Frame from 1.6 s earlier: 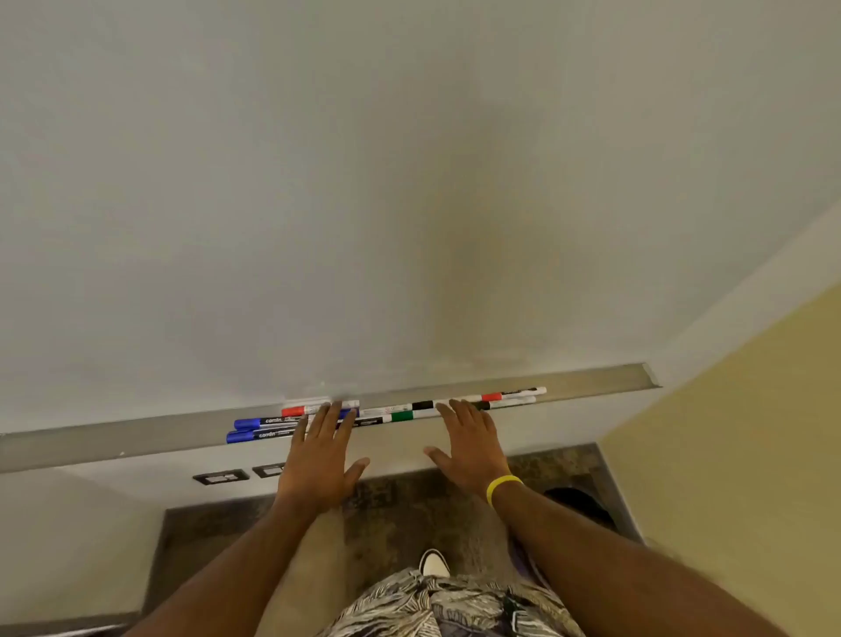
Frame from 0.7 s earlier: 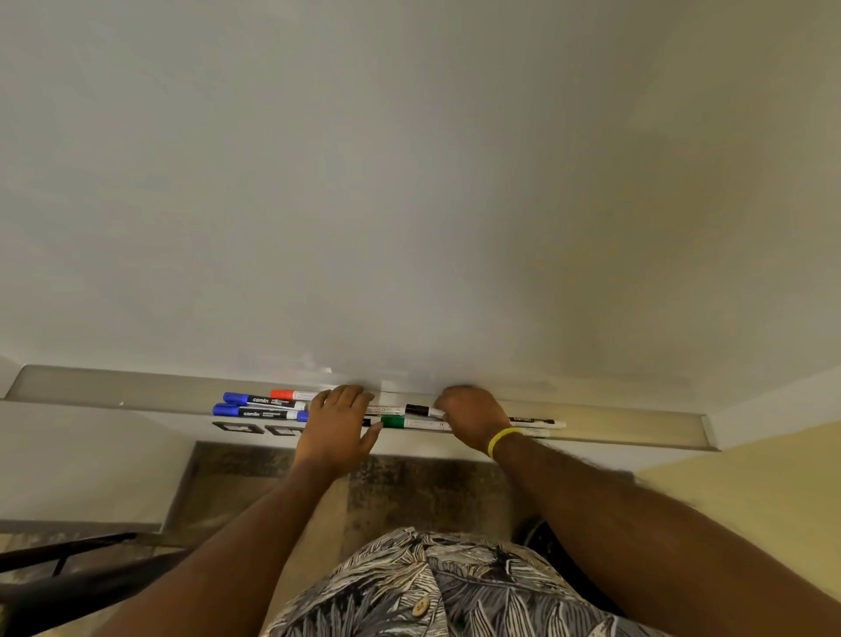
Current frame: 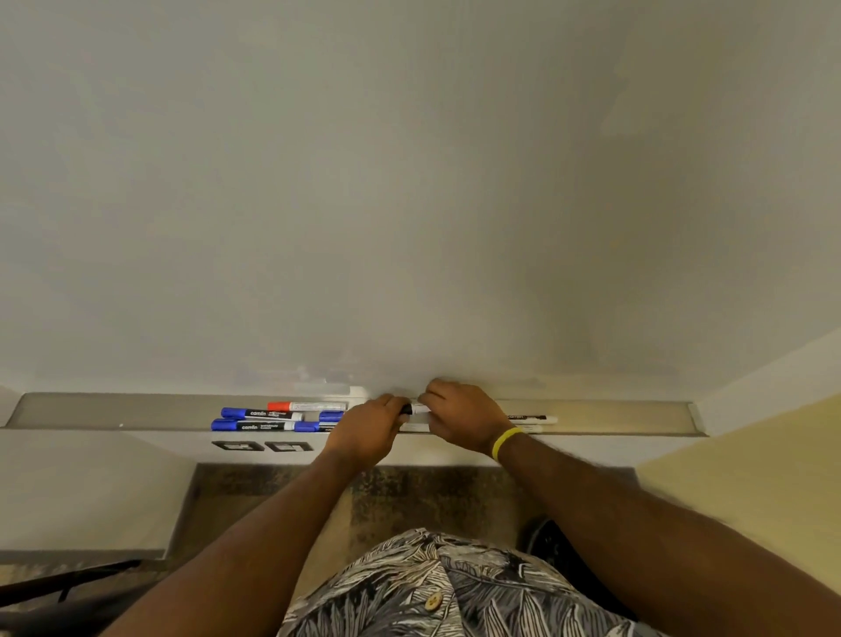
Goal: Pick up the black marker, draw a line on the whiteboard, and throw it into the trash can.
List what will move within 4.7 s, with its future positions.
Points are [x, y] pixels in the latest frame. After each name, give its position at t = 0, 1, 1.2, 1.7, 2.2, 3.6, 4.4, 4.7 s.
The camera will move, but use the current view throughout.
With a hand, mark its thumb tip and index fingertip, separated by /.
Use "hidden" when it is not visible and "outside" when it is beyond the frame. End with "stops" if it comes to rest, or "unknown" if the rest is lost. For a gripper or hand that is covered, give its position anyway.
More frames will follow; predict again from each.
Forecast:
black marker with white barrel: [423, 408] [500, 428] [503, 409] [492, 393] [492, 355] hidden [353, 122] outside
black marker cap: [403, 408] [383, 417] [394, 407] [427, 409] [424, 419] stops
left hand: [406, 415]/[410, 403] [386, 418]/[391, 419] [392, 410]/[398, 405] [422, 407]/[419, 408] [419, 384]/[422, 368] outside outside outside
right hand: [431, 414]/[426, 404] [472, 419]/[484, 426] [482, 401]/[488, 413] [480, 385]/[473, 379] [476, 343]/[471, 335] unknown

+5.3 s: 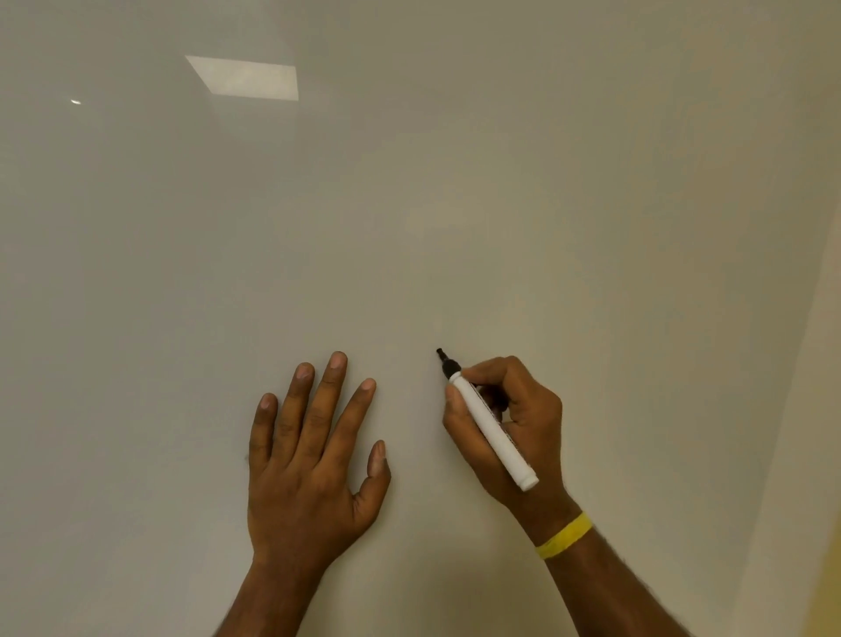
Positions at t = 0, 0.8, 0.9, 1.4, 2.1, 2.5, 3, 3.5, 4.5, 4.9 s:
black marker with white barrel: [489, 422] [510, 532] [526, 532] outside outside outside outside outside outside outside
left hand: [374, 439]/[358, 377] [371, 490]/[350, 428] [370, 493]/[352, 434] outside/[427, 590] outside outside outside outside outside outside
right hand: [463, 385]/[474, 384] [479, 494]/[488, 494] [486, 497]/[495, 495] [508, 630]/[514, 625] outside outside outside outside outside outside

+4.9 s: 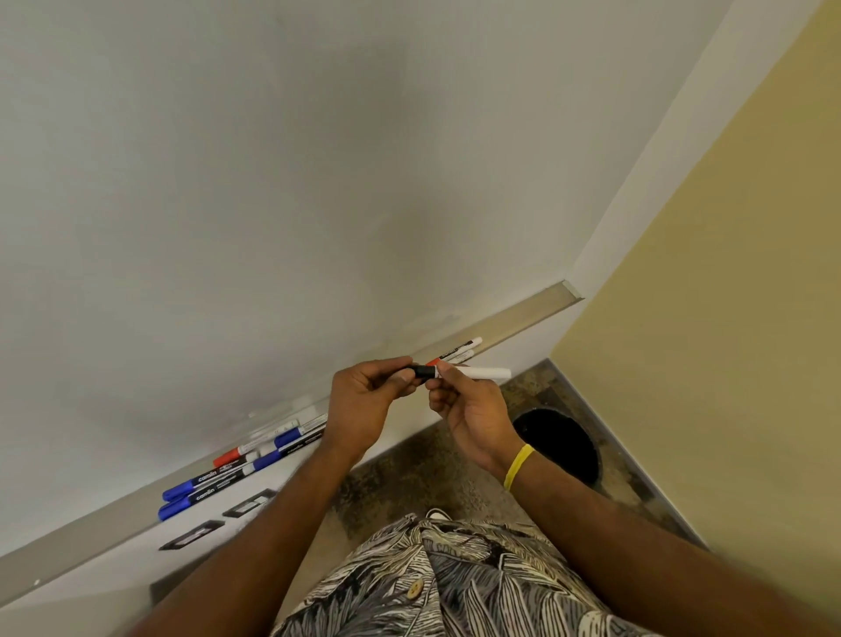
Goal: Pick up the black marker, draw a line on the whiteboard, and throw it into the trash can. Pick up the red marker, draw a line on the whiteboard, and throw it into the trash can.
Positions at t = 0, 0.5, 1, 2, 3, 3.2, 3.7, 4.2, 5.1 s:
black marker with white barrel: [467, 373] [476, 371] [463, 373] [588, 431] hidden hidden hidden [537, 455] [537, 455]
red marker with black label: [456, 352] [456, 352] [456, 352] [456, 352] [456, 352] [456, 352] [456, 352] [444, 359] [419, 365]
red marker cap: [434, 363] [434, 363] [434, 363] [434, 363] [434, 363] [434, 363] [434, 363] [431, 364] [403, 370]
left hand: [406, 376]/[408, 357] [415, 374]/[418, 355] [413, 381]/[418, 366] [527, 412]/[516, 398] [471, 440]/[441, 390] [444, 440]/[412, 393] [398, 423]/[373, 385] [388, 406]/[371, 380] [400, 378]/[397, 364]
right hand: [441, 366]/[429, 368] [450, 366]/[438, 367] [464, 386]/[472, 401] [600, 415]/[616, 395] [527, 440]/[549, 391] [494, 439]/[508, 385] [449, 388]/[446, 363] [439, 353]/[435, 355] [414, 370]/[406, 364]

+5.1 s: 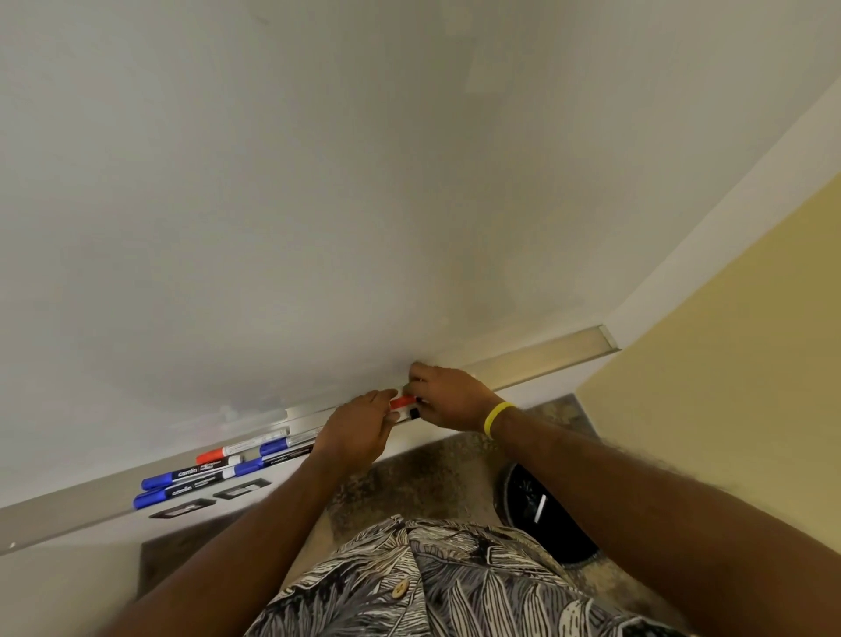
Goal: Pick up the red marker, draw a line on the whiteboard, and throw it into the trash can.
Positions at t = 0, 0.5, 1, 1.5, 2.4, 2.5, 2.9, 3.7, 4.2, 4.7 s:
red marker with black label: [422, 398] [419, 427] [463, 413] [456, 419] [382, 341] [363, 289] [176, 66] hidden outside hidden
red marker cap: [402, 402] [391, 432] [351, 424] [375, 418] stops
left hand: [397, 410]/[398, 393] [378, 437]/[386, 428] [352, 423]/[352, 423] [372, 412]/[370, 416] [301, 361]/[288, 314] [254, 306]/[230, 251] outside unknown
right hand: [414, 403]/[408, 394] [392, 435]/[403, 430] [440, 408]/[449, 417] [443, 416]/[437, 401] [370, 333]/[358, 308] [353, 298]/[322, 284] [152, 11]/outside unknown

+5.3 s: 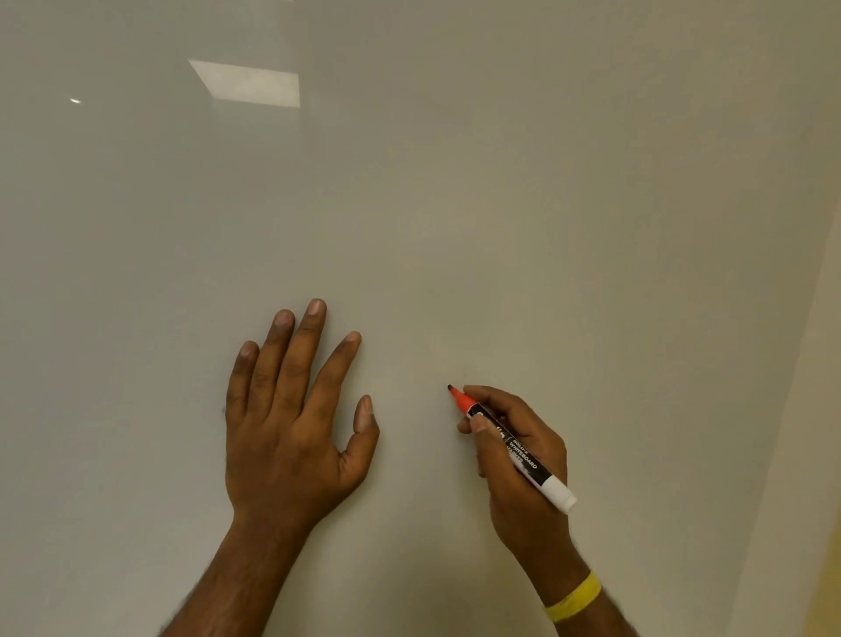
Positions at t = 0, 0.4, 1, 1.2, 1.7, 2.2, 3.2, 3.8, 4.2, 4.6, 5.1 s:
red marker with black label: [513, 449] [533, 513] [543, 569] [552, 604] outside outside outside outside outside outside outside
left hand: [357, 390]/[340, 328] [359, 394]/[339, 328] [410, 517]/[393, 449] [444, 625]/[432, 548] outside outside outside outside outside outside outside
right hand: [475, 420]/[466, 386] [496, 482]/[481, 454] [509, 540]/[491, 515] [518, 573]/[501, 550] outside outside outside outside outside outside outside

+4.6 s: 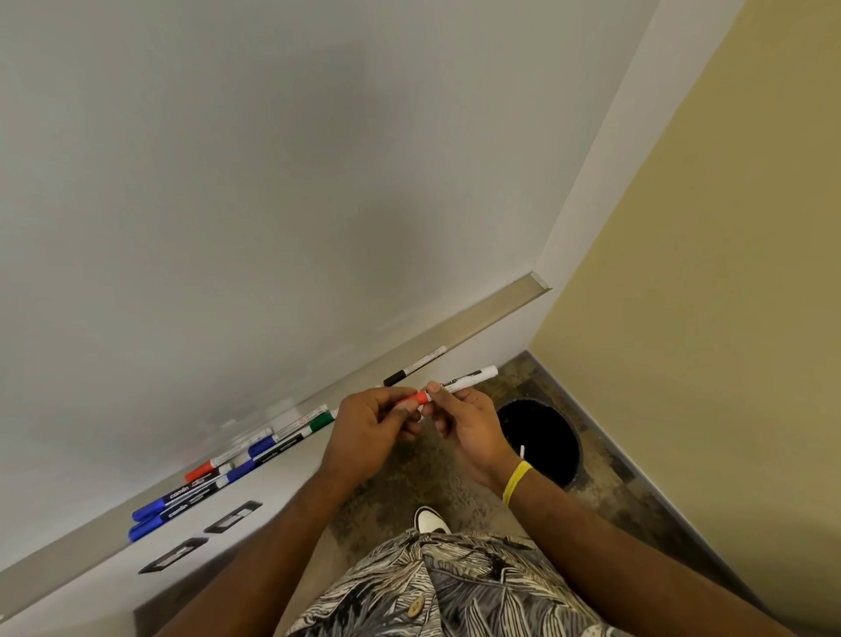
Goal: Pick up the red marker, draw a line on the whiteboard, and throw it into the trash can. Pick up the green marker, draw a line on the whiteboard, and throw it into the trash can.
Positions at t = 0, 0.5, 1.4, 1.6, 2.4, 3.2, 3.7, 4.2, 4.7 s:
red marker with black label: [455, 385] [449, 386] [552, 450] [565, 424] hidden hidden hidden hidden hidden
red marker cap: [422, 397] [413, 395] [541, 434] [557, 409] hidden hidden hidden hidden hidden
left hand: [409, 402]/[419, 390] [405, 399]/[415, 388] [456, 430]/[460, 418] [469, 423]/[474, 414] [419, 433]/[399, 396] [302, 497]/[264, 466] [266, 494]/[248, 458] [267, 475]/[256, 444] [276, 461]/[267, 432]
right hand: [433, 387]/[419, 402] [430, 387]/[429, 415] [548, 451]/[551, 453] [559, 424]/[575, 409] [501, 455]/[514, 408] [381, 450]/[364, 403] [342, 414]/[338, 400] [349, 409]/[351, 399] [353, 410]/[352, 396]

